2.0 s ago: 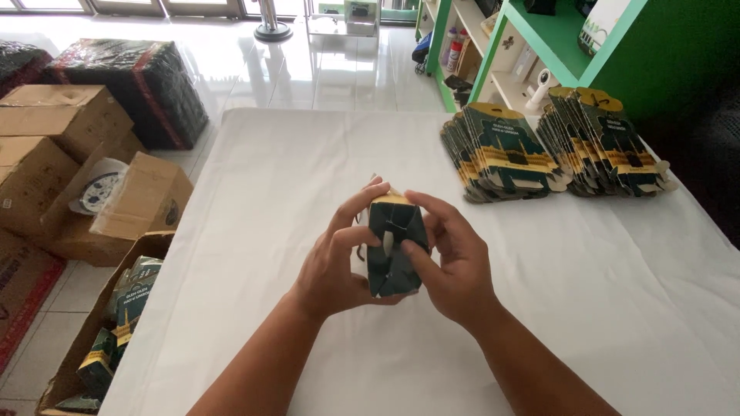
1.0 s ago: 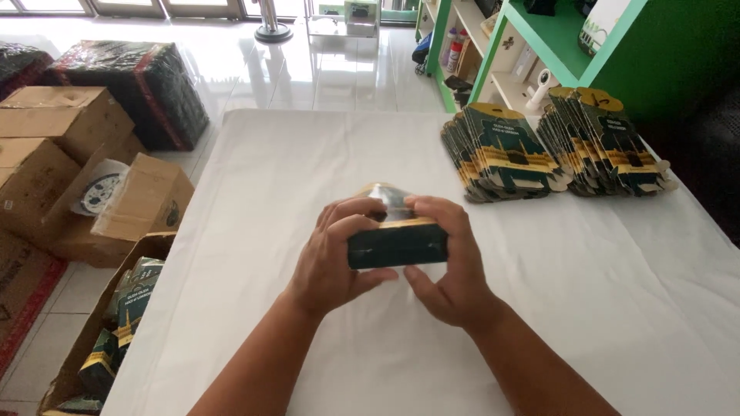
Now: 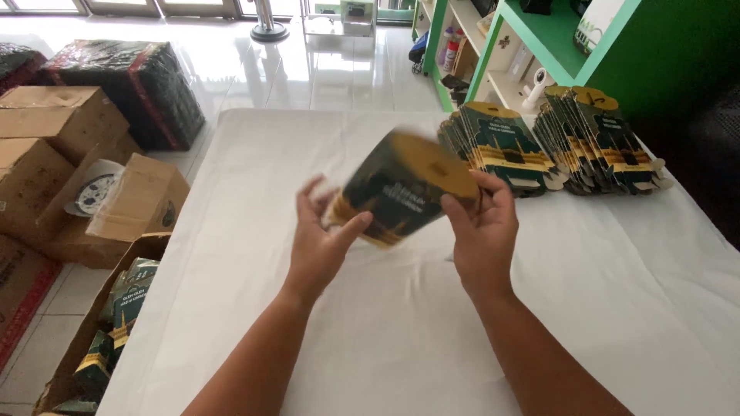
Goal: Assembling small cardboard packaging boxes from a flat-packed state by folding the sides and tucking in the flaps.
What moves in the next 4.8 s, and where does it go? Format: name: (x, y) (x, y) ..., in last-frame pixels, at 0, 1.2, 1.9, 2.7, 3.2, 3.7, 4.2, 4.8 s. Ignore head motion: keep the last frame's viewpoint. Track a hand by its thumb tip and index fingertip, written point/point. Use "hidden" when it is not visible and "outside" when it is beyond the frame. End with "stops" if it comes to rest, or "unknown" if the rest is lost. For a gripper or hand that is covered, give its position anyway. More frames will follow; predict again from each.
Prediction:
green and gold cardboard box: (400, 191) (392, 228) (392, 232) (392, 233) (398, 235) (401, 212) (191, 195) hidden
left hand: (371, 218)/(319, 179) (411, 262)/(374, 198) (376, 232)/(366, 211) (386, 231)/(371, 223) (389, 225)/(392, 211) (377, 248)/(341, 191) (172, 246)/(140, 215) (132, 231)/(103, 207)
right hand: (444, 201)/(470, 177) (426, 226)/(426, 209) (421, 230)/(427, 202) (407, 233)/(426, 225) (430, 219)/(434, 207) (410, 220)/(463, 169) (386, 256)/(417, 189) (379, 264)/(385, 208)

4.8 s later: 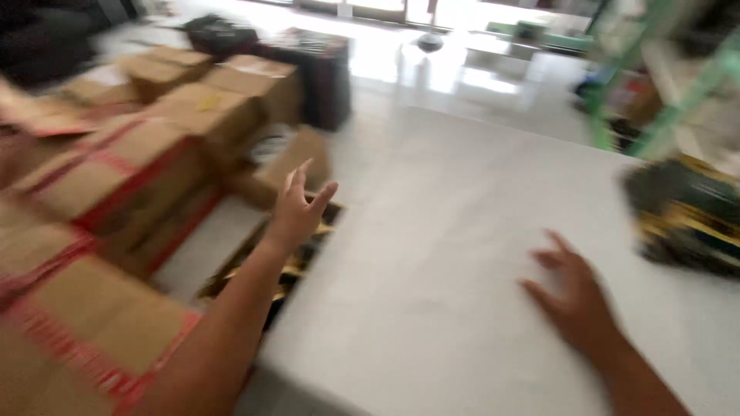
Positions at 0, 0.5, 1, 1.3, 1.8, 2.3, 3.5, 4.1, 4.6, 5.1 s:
green and gold cardboard box: (697, 214) (697, 214) (704, 206) (731, 204) (529, 261) (563, 236) (579, 263) (584, 255) stops
left hand: (333, 185)/(311, 161) (536, 265)/(524, 238) (535, 264)/(523, 238) (536, 262)/(525, 236) (510, 214)/(523, 221) (560, 226)/(559, 218) (563, 255)/(566, 247) (595, 295)/(598, 264) (587, 293)/(588, 269) (582, 294)/(560, 204)
right hand: (524, 285)/(547, 234) (621, 220)/(621, 224) (663, 214)/(700, 210) outside (587, 249)/(579, 249) (603, 257)/(593, 232) (609, 273)/(598, 261) (571, 300)/(635, 271) (587, 290)/(596, 273) (557, 303)/(609, 277)

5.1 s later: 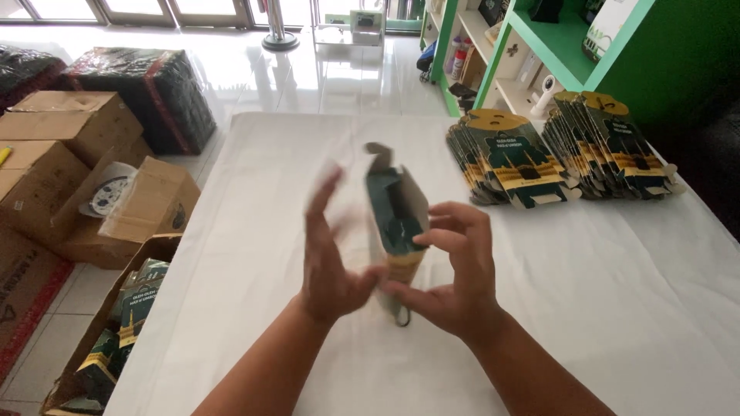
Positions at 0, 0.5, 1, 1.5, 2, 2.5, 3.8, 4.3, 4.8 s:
green and gold cardboard box: (397, 228) (419, 222) (396, 230) (395, 229) (393, 221) (414, 235) (414, 234) (406, 227) (398, 229)
left hand: (386, 272)/(334, 192) (401, 260)/(399, 212) (395, 262)/(383, 244) (399, 265)/(380, 241) (388, 247)/(368, 216) (398, 253)/(388, 243) (396, 262)/(376, 247) (396, 251)/(368, 237) (392, 249)/(404, 224)
right hand: (383, 283)/(416, 244) (443, 224)/(434, 209) (409, 262)/(408, 252) (407, 264)/(404, 257) (419, 279)/(389, 248) (397, 253)/(414, 240) (412, 238)/(418, 242) (432, 240)/(409, 219) (417, 237)/(415, 221)

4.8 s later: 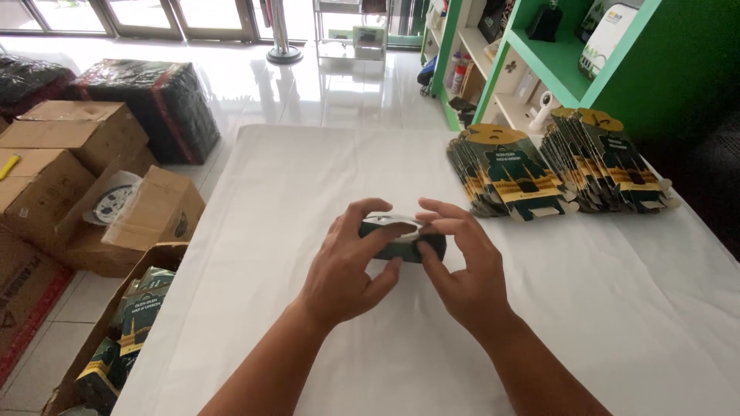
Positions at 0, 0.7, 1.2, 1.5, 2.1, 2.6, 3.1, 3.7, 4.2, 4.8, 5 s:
green and gold cardboard box: (401, 238) (388, 224) (393, 219) (385, 233) (415, 252) (415, 248) (407, 240) (406, 247) (400, 232) (411, 233) (390, 236)
left hand: (395, 257)/(407, 234) (404, 243)/(395, 236) (376, 232)/(358, 196) (368, 227)/(360, 193) (417, 297)/(423, 262) (416, 288)/(403, 251) (421, 296)/(397, 243) (361, 264)/(386, 227) (386, 246)/(378, 207) (392, 247)/(340, 182) (414, 277)/(370, 184)
right hand: (420, 246)/(418, 231) (404, 261)/(409, 218) (420, 249)/(440, 205) (395, 276)/(406, 235) (444, 249)/(435, 214) (423, 249)/(431, 206) (390, 287)/(436, 199) (415, 273)/(435, 216) (421, 261)/(447, 204) (451, 220)/(452, 205) (425, 238)/(425, 224)

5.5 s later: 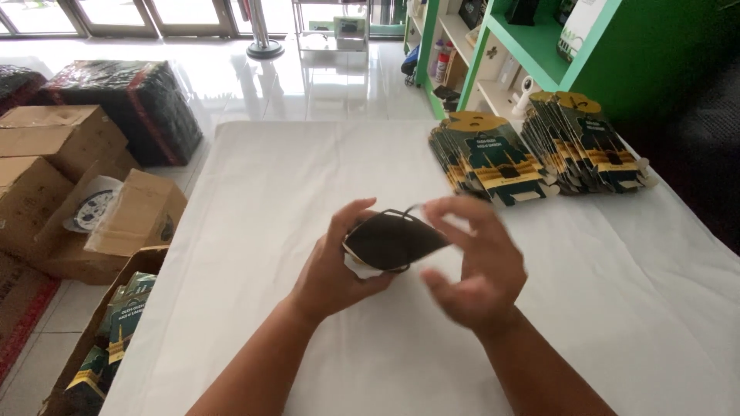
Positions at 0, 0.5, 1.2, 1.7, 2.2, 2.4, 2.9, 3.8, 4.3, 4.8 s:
green and gold cardboard box: (390, 242) (371, 234) (376, 235) (380, 236) (382, 231) (382, 233) (322, 214) (205, 267) (126, 303) (126, 303)
left hand: (395, 276)/(370, 197) (341, 220)/(354, 193) (355, 227)/(347, 195) (363, 220)/(349, 221) (375, 224)/(372, 209) (376, 226)/(372, 213) (319, 242)/(288, 193) (173, 246)/(157, 220) (376, 255)/(366, 224) (371, 251)/(363, 223)
right hand: (416, 267)/(426, 224) (400, 236)/(393, 210) (399, 238)/(410, 203) (395, 239)/(405, 219) (395, 230)/(392, 209) (400, 235)/(402, 209) (380, 261)/(389, 213) (374, 267)/(371, 250) (441, 176)/(441, 176) (518, 149)/(526, 159)

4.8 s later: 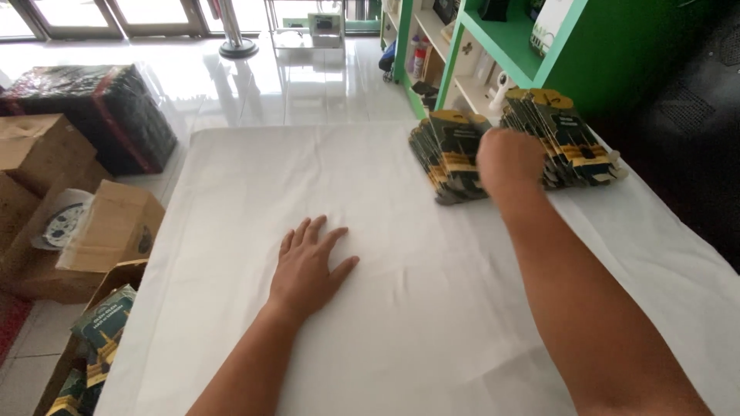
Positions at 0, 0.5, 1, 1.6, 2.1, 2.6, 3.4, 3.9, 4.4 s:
green and gold cardboard box: (474, 154) (351, 244) (354, 214) (363, 222) (358, 239) (368, 229) (364, 230) (355, 231) (356, 243)
left hand: (353, 259)/(344, 231) (317, 234)/(330, 230) (349, 245)/(330, 211) (382, 284)/(303, 188) (323, 247)/(329, 233) (366, 284)/(365, 238) (368, 275)/(359, 262) (305, 245)/(312, 196) (364, 303)/(356, 255)
right hand: (493, 151)/(502, 161) (375, 231)/(375, 232) (394, 224)/(384, 197) (377, 248)/(373, 218) (389, 238)/(387, 224) (363, 274)/(374, 248) (366, 265)/(365, 262) (387, 249)/(391, 236) (372, 296)/(354, 271)

